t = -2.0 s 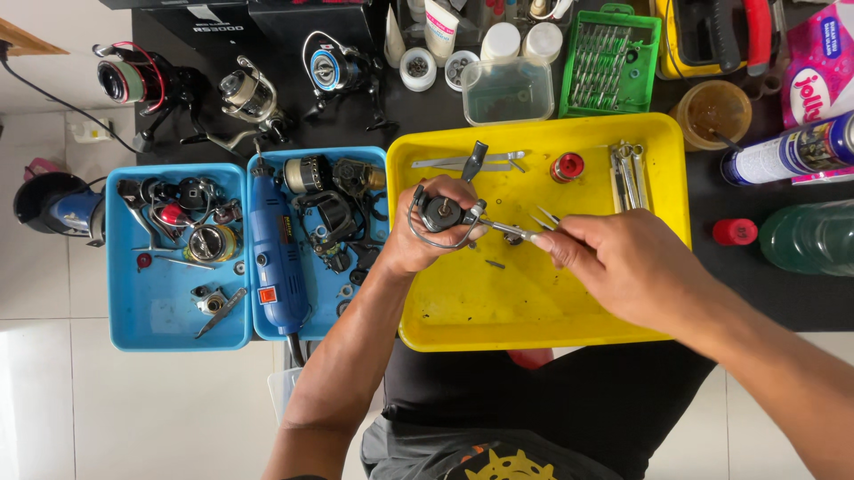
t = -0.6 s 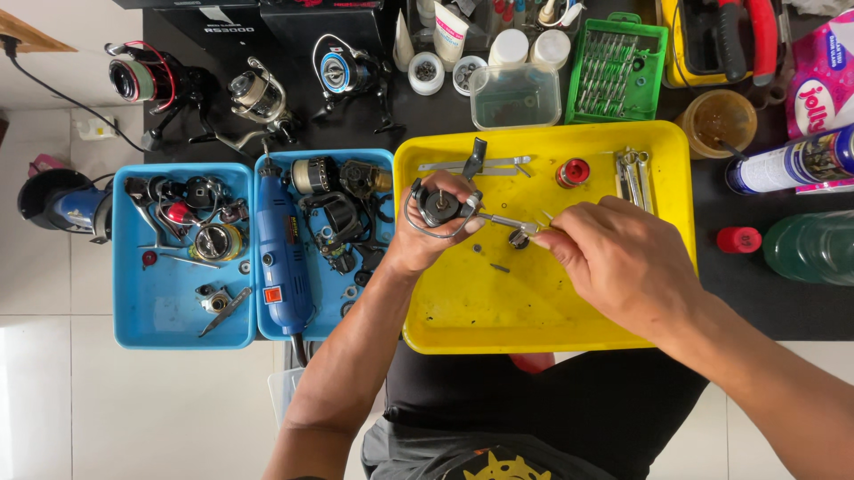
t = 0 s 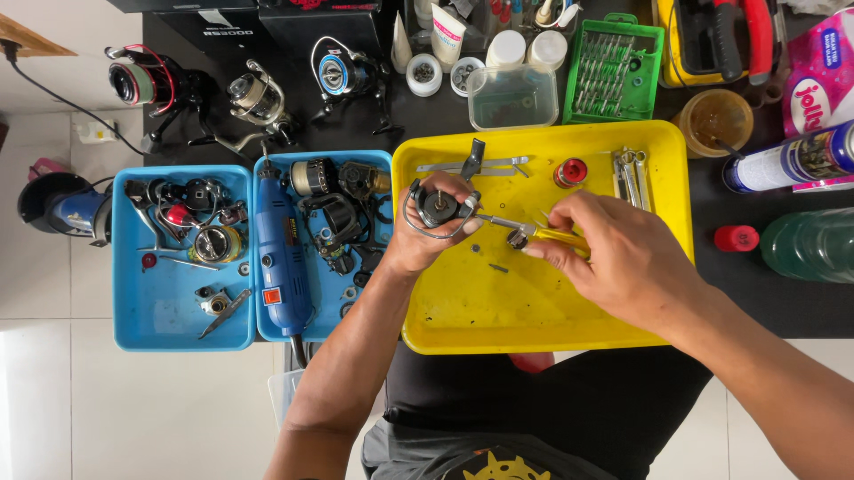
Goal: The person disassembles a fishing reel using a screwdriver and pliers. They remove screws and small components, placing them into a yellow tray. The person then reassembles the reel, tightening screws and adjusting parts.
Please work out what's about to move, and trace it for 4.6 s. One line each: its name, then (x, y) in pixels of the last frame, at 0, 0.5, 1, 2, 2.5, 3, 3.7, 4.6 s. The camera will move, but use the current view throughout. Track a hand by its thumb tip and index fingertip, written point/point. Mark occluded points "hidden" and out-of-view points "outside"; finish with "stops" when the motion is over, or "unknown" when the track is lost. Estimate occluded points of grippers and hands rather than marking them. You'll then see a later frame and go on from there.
yellow-handled screwdriver: (544, 233) (541, 234) (588, 196) (559, 178) (529, 72) (504, 162) (503, 161) (549, 140)
fishing reel body with red-knobbed handle: (440, 204) (443, 204) (454, 204) (446, 186) (443, 181) (453, 189) (467, 185) (468, 198)
wire bail arm assembly: (430, 235) (431, 234) (450, 230) (443, 206) (437, 200) (446, 188) (471, 153) (505, 123)
left hand: (481, 218)/(465, 203) (484, 219)/(470, 202) (496, 229)/(481, 199) (477, 201)/(469, 180) (464, 194)/(461, 178) (467, 201)/(477, 182) (482, 200)/(477, 140) (472, 223)/(477, 144)
right hand: (538, 247)/(566, 224) (544, 237)/(569, 243) (537, 231)/(544, 234) (534, 197)/(537, 187) (523, 95)/(526, 96) (485, 194)/(477, 178) (497, 183)/(495, 193) (543, 155)/(530, 179)

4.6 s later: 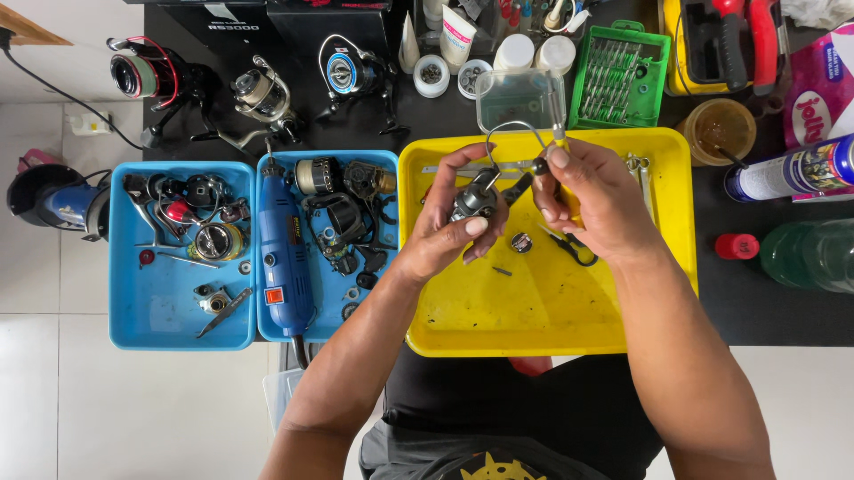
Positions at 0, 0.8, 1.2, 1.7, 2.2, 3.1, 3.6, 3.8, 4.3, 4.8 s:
yellow-handled screwdriver: (560, 147) (588, 170) (570, 182) (574, 191) (557, 186) (623, 228) (617, 231) (632, 220) (690, 217) (700, 208)
fishing reel body with red-knobbed handle: (478, 203) (475, 205) (478, 200) (484, 202) (484, 204) (499, 219) (496, 215) (494, 210) (503, 217) (500, 218)
wire bail arm assembly: (516, 128) (541, 153) (530, 164) (543, 164) (531, 175) (585, 206) (576, 211) (584, 207) (631, 211) (642, 214)
left hand: (482, 227)/(487, 148) (444, 220)/(494, 180) (453, 196)/(486, 180) (456, 190)/(500, 182) (511, 228)/(516, 193) (528, 231)/(523, 199) (514, 235)/(511, 189) (511, 228)/(511, 188) (506, 237)/(518, 201) (506, 241)/(513, 207)
right hand: (554, 162)/(539, 185) (580, 189)/(557, 198) (564, 203)/(549, 212) (565, 208)/(550, 225) (541, 210)/(539, 234) (609, 237)/(597, 242) (607, 243)/(594, 241) (620, 239)/(605, 259) (684, 246)/(663, 273) (697, 245)/(680, 273)

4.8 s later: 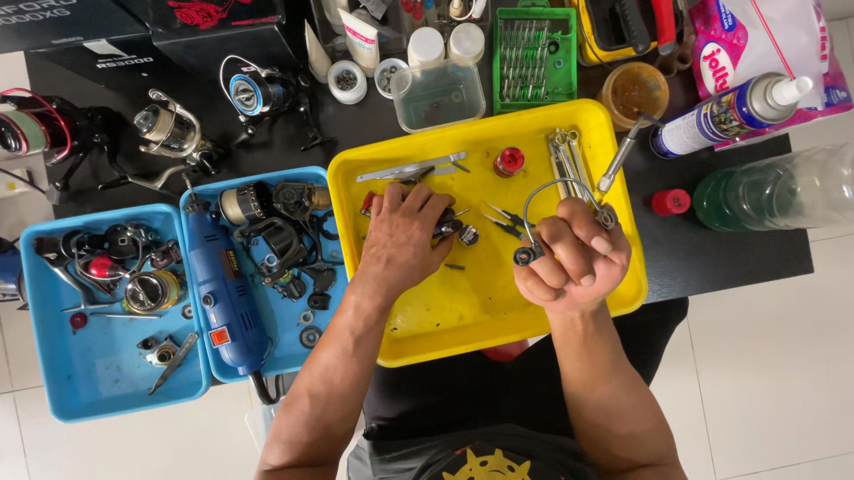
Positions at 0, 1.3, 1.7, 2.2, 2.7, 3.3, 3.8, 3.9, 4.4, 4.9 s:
yellow-handled screwdriver: (607, 183) (490, 212) (518, 209) (515, 212) (503, 229) (500, 231) (475, 254) (491, 249) (517, 272) (526, 268)
fishing reel body with red-knobbed handle: (435, 217) (418, 191) stops
wire bail arm assembly: (556, 196) (463, 237) (467, 241) (468, 244) (459, 251) (441, 239) (457, 235) (448, 232) stops
left hand: (446, 239)/(447, 204) (470, 259)/(462, 240) (446, 243)/(461, 240) (448, 246)/(459, 247) (459, 258)/(465, 240) (426, 240)/(433, 212) (449, 258)/(458, 241) (441, 259)/(450, 244) (442, 259)/(455, 242) (448, 260)/(458, 243)
right hand: (610, 219)/(600, 249) (478, 248)/(480, 253) (478, 257)/(486, 230) (484, 253)/(489, 233) (509, 260)/(494, 234) (480, 275)/(489, 268) (475, 268)/(482, 252) (497, 274)/(498, 251) (542, 291)/(524, 260) (557, 282)/(533, 252)

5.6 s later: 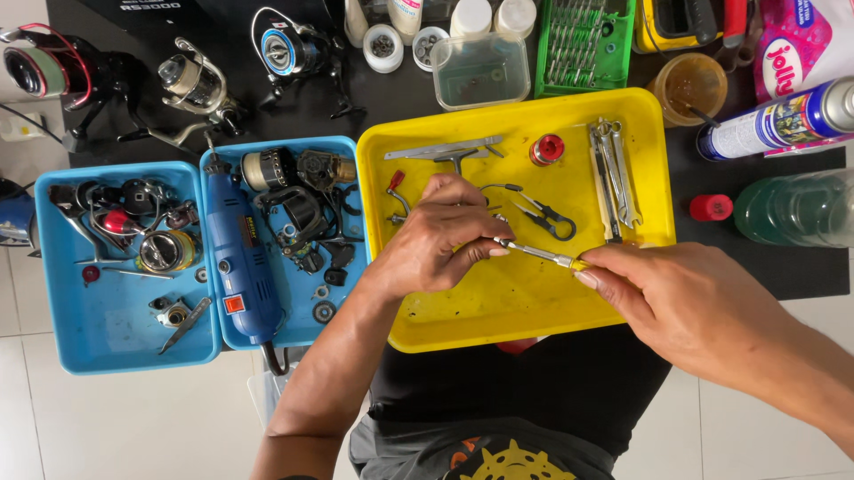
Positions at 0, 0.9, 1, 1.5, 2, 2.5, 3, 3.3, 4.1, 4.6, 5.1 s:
yellow-handled screwdriver: (574, 264) (574, 260) (572, 261) (570, 255) (572, 258) (574, 261) (575, 252) (574, 255) (559, 233) (546, 220) (540, 222)
wire bail arm assembly: (498, 224) (499, 229) (498, 229) (497, 227) (497, 227) (499, 229) (498, 229) (497, 229) (489, 216) (480, 208) (479, 205)
left hand: (505, 250)/(511, 236) (506, 249)/(511, 235) (506, 246)/(512, 232) (505, 244)/(509, 230) (506, 245)/(511, 231) (505, 248)/(513, 232) (502, 249)/(509, 231) (500, 245)/(511, 230) (491, 229)/(500, 214) (495, 214)/(499, 201) (490, 214)/(494, 201)
right hand: (588, 287)/(587, 270) (579, 277)/(603, 243) (587, 270)/(625, 282) (589, 265)/(623, 277) (583, 273)/(609, 265) (587, 269)/(629, 286) (587, 269)/(612, 261) (587, 270)/(611, 267) (571, 243)/(605, 253) (561, 223)/(568, 226) (546, 224)/(552, 228)

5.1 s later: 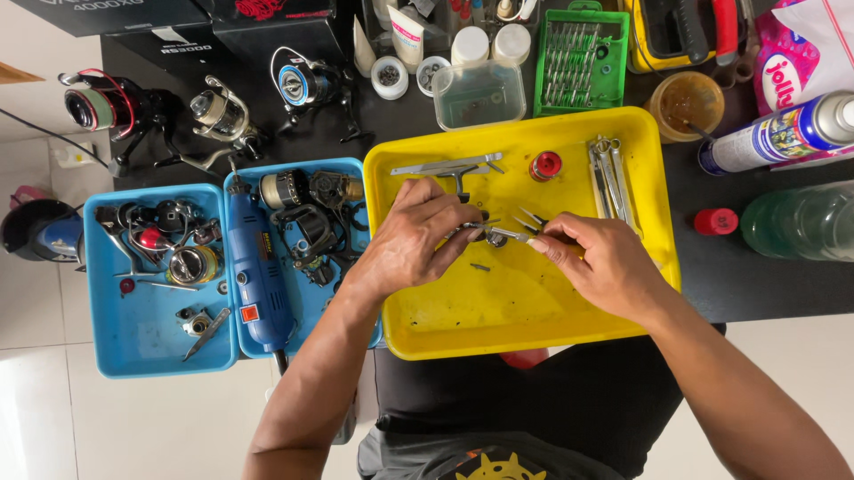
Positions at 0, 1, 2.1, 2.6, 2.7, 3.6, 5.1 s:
yellow-handled screwdriver: (531, 240) (534, 254) (537, 254) (536, 256) (537, 257) (541, 265) (540, 265)
wire bail arm assembly: (468, 224) (468, 239) (465, 239) (466, 241) (467, 242) (479, 249) (474, 248)
left hand: (479, 232)/(483, 220) (478, 247)/(483, 235) (476, 252)/(480, 234) (476, 253)/(481, 237) (475, 255)/(480, 238) (483, 258)/(484, 244) (486, 260)/(487, 250)
right hand: (537, 242)/(544, 245) (541, 255)/(557, 268) (542, 271)/(551, 253) (544, 265)/(550, 255) (544, 266)/(551, 256) (544, 271)/(570, 276) (548, 268)/(558, 282)

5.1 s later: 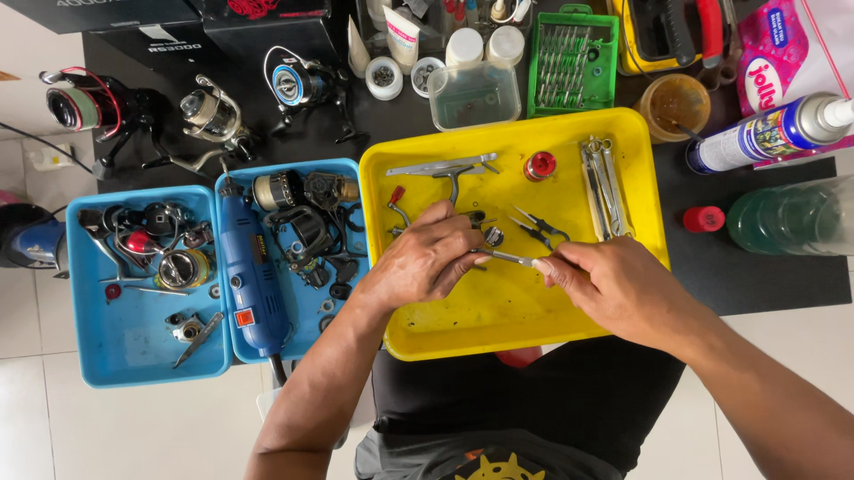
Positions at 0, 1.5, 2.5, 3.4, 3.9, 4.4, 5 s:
right hand: (546, 266)/(556, 280) (547, 273)/(554, 276) (548, 258)/(558, 279) (541, 279)/(557, 263) (550, 278)/(554, 267) (551, 264)/(558, 302) (546, 271)/(551, 284)

